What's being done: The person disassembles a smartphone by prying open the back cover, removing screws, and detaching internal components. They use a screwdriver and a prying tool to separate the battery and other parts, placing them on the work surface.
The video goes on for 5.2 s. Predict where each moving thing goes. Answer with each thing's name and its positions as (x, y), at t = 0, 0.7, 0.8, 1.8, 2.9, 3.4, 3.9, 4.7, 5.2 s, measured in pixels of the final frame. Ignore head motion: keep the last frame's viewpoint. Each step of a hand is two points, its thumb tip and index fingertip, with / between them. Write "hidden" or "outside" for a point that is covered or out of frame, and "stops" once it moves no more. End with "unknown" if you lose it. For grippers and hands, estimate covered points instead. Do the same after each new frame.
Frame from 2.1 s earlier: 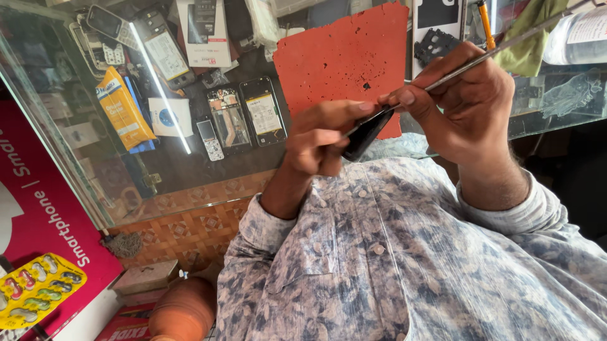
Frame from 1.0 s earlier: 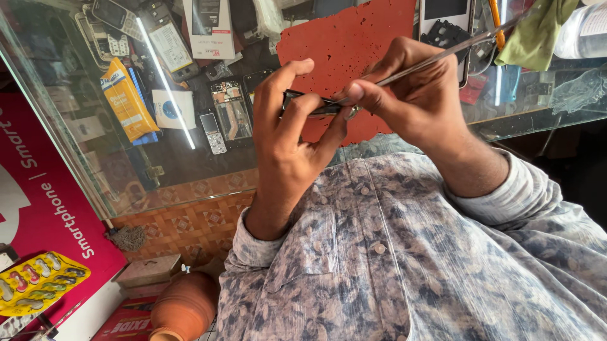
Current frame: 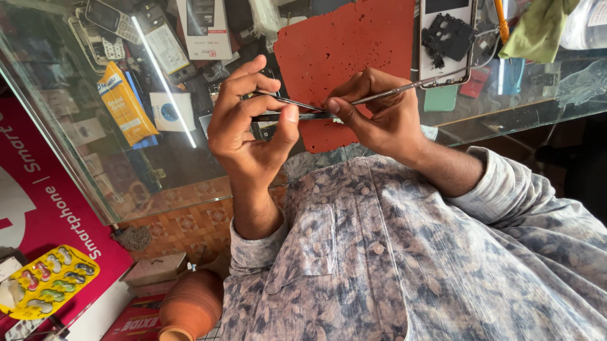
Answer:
black smartphone chassis: (302, 117) (298, 138) (307, 145) (329, 72) (326, 50) (328, 52) (325, 60) (338, 82) (343, 87)
display panel with orange flex cable: (289, 101) (307, 106) (315, 113) (329, 19) hidden hidden (327, 20) (325, 43) (317, 49)
metal prying tool: (384, 94) (420, 79) (420, 78) (408, 23) (434, 57) (372, 48) (360, 63) (372, 54) (348, 54)
white phone battery with yellow edge: hidden hidden hidden (333, 91) (337, 63) (338, 67) (338, 74) (356, 79) (357, 84)
small circuit board with thin cable: hidden hidden hidden (333, 130) (375, 103) (376, 105) hidden hidden hidden
left hand: (294, 105)/(279, 104) (305, 144)/(301, 115) (319, 153)/(316, 124) (309, 82)/(311, 71) (311, 64)/(301, 44) (322, 68)/(303, 44) (319, 80)/(305, 62) (308, 85)/(288, 67) (347, 84)/(333, 65)
right hand: (335, 105)/(346, 105) (383, 90)/(388, 91) (390, 86)/(390, 88) (394, 24)/(393, 20) (420, 58)/(409, 67) (357, 63)/(363, 41) (361, 62)/(360, 55) (370, 52)/(368, 48) (360, 56)/(359, 45)

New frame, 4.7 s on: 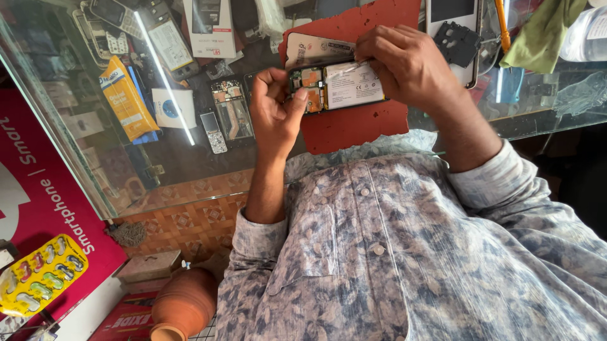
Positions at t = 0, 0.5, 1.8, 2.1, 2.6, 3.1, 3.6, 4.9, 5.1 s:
black smartphone chassis: (337, 87) (342, 93) (353, 92) (351, 89) (350, 88) (358, 81) (349, 80) (314, 88) (343, 69)
display panel with orange flex cable: (324, 49) (317, 55) (317, 55) (317, 55) (317, 55) (317, 55) (317, 55) (361, 62) (338, 58)
metal prying tool: (370, 61) (347, 61) (366, 68) (364, 61) (363, 67) (392, 95) (471, 72) (414, 50) (415, 36)
white phone battery with yellow edge: (355, 84) (356, 89) (356, 99) (352, 95) (352, 91) (379, 92) (423, 92) stops
left hand: (308, 90)/(289, 72) (346, 90)/(332, 71) (344, 84)/(338, 83) (338, 76)/(332, 75) (333, 73)/(331, 76) (328, 70)/(328, 73) (321, 71)/(320, 69) (285, 92)/(276, 64) (309, 61)/(303, 37)
right hand: (368, 59)/(366, 55) (359, 63)/(357, 52) (347, 71)/(361, 98) (349, 68)/(354, 92) (351, 70)/(359, 93) (379, 93)/(381, 115) (445, 91)/(436, 101) (404, 65)/(407, 50) (409, 60)/(415, 24)

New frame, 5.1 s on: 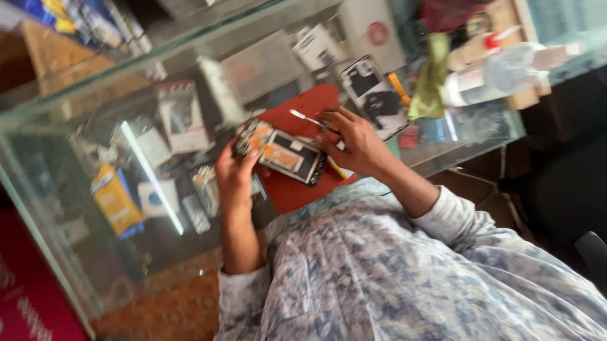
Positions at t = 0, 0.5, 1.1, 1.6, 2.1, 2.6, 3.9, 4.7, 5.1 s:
black smartphone chassis: (282, 152) (270, 165) (271, 173) (274, 173) (275, 173) (273, 171) (269, 160) (259, 156) (262, 163)
display panel with orange flex cable: (268, 149) (225, 148) (223, 155) (227, 152) (227, 153) (224, 153) (220, 145) (216, 144) (224, 140)
metal prying tool: (321, 125) (280, 158) (262, 153) (261, 152) (264, 156) (267, 165) (292, 143) (287, 142) (271, 158)
left hand: (253, 151)/(247, 134) (245, 156)/(251, 141) (247, 160)/(258, 152) (254, 156)/(264, 160) (255, 159)/(266, 158) (252, 157)/(260, 146) (245, 159)/(243, 139) (255, 162)/(238, 143) (250, 149)/(258, 148)
right hand: (321, 140)/(318, 118) (276, 167)/(273, 153) (265, 161)/(256, 147) (269, 161)/(269, 150) (268, 164)/(267, 153) (272, 167)/(268, 153) (282, 151)/(280, 135) (273, 149)/(279, 138) (288, 151)/(276, 149)

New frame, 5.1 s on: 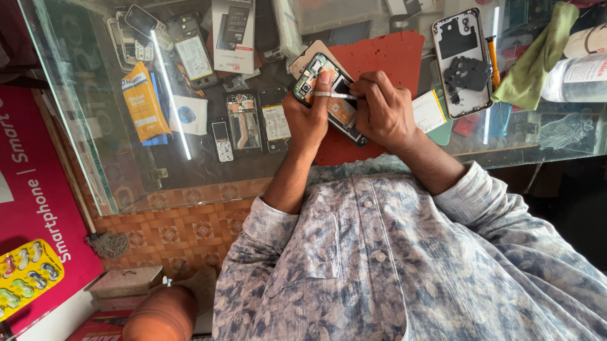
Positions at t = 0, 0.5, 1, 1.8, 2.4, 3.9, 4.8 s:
black smartphone chassis: (334, 99) (335, 100) (335, 99) (336, 101) (334, 99) (335, 99) (371, 64)
display panel with orange flex cable: (311, 57) (312, 58) (312, 56) (315, 55) (314, 54) (317, 53) (321, 80)
metal prying tool: (346, 97) (348, 115) (344, 85) (351, 118) (344, 101) (352, 108) (437, 69)
left hand: (326, 79)/(331, 81) (329, 78)/(335, 80) (328, 78)/(331, 86) (331, 75)/(336, 87) (326, 74)/(330, 75) (327, 74)/(332, 74) (352, 123)/(357, 85)
right hand: (368, 94)/(358, 87) (371, 101)/(357, 87) (357, 86)/(353, 77) (371, 100)/(357, 95) (362, 92)/(352, 85) (370, 107)/(362, 110) (410, 67)/(415, 72)

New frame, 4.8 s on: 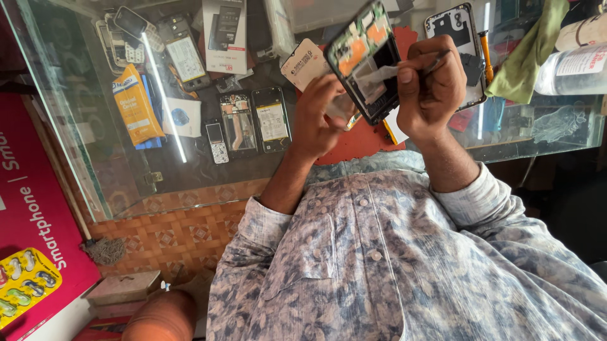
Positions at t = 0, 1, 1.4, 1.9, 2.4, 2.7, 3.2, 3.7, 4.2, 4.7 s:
black smartphone chassis: (365, 62) (393, 41) (348, 57) (349, 62) stops
display panel with orange flex cable: (315, 78) (319, 95) (305, 98) (273, 113) (287, 107) (289, 102) (286, 103) (262, 107) (230, 111) (234, 108)
metal prying tool: (432, 64) (427, 30) (351, 74) (416, 55) (436, 64) (428, 69) (437, 59) (424, 46) hidden hidden
left hand: (347, 120)/(352, 83) (333, 96)/(275, 56) (283, 87)/(257, 68) (235, 83)/(242, 80) (262, 83)/(253, 68) (269, 90)/(256, 62) (276, 97)/(252, 59) (254, 93)/(223, 63) (240, 98)/(200, 77) (283, 100)/(247, 82)
right hand: (404, 63)/(409, 67) (416, 42)/(423, 57) (354, 75)/(362, 71) (413, 79)/(420, 55) (439, 79)/(438, 64) (428, 80)/(432, 72) (438, 74)/(442, 65) (406, 70)/(408, 51) (395, 49)/(395, 45) (387, 46)/(392, 42)

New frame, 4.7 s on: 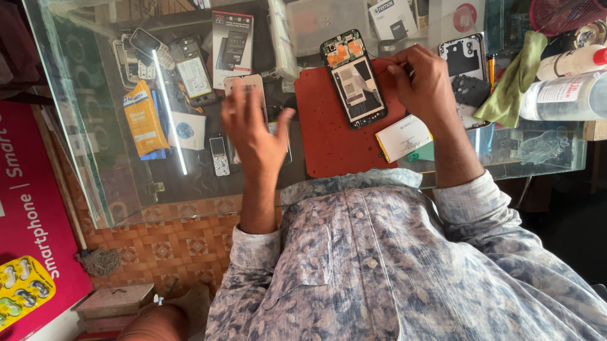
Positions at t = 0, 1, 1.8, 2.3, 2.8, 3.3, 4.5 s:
black smartphone chassis: (353, 79) (342, 75) (346, 76) (342, 75) (340, 79) stops
small circuit board with thin cable: (387, 46) (362, 118) (360, 118) (358, 115) (352, 120) stops
left hand: (292, 110)/(259, 92) (351, 128)/(346, 121) (359, 129)/(354, 121) (351, 123)/(347, 115) (271, 118)/(228, 106) (260, 116)/(210, 104) (347, 131)/(341, 120)
right hand: (391, 64)/(396, 60) (381, 70)/(368, 66) (381, 120)/(380, 109) (371, 121)/(368, 109) (377, 117)/(379, 115) (371, 121)/(373, 112) (394, 150)/(393, 122)

